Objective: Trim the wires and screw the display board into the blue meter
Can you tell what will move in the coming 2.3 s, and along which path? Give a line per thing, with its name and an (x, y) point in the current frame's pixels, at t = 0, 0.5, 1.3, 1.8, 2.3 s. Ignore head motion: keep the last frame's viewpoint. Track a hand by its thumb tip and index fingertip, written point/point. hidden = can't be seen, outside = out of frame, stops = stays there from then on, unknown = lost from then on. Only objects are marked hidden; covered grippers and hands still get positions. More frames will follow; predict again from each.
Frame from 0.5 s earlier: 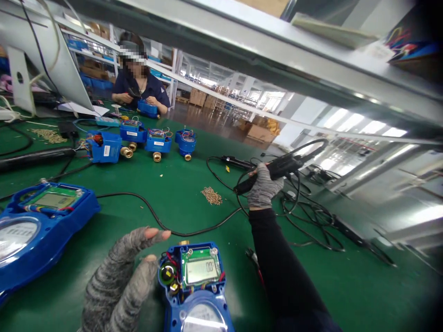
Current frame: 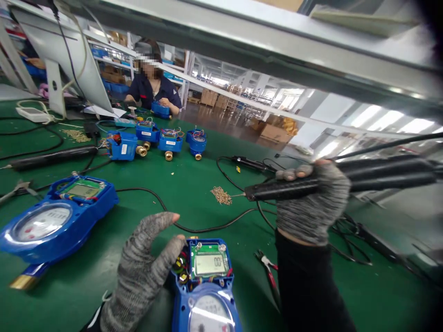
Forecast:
black electric screwdriver: (329, 182) (291, 213) (283, 220) (265, 214) (239, 186)
left hand: (176, 235)/(175, 219) (176, 234)/(181, 230) (175, 235)/(178, 236) (178, 247)/(176, 223) (192, 302)/(193, 235)
right hand: (319, 167)/(319, 167) (369, 182)/(334, 169) (364, 177)/(325, 165) (315, 164)/(290, 159) (232, 152)/(233, 150)

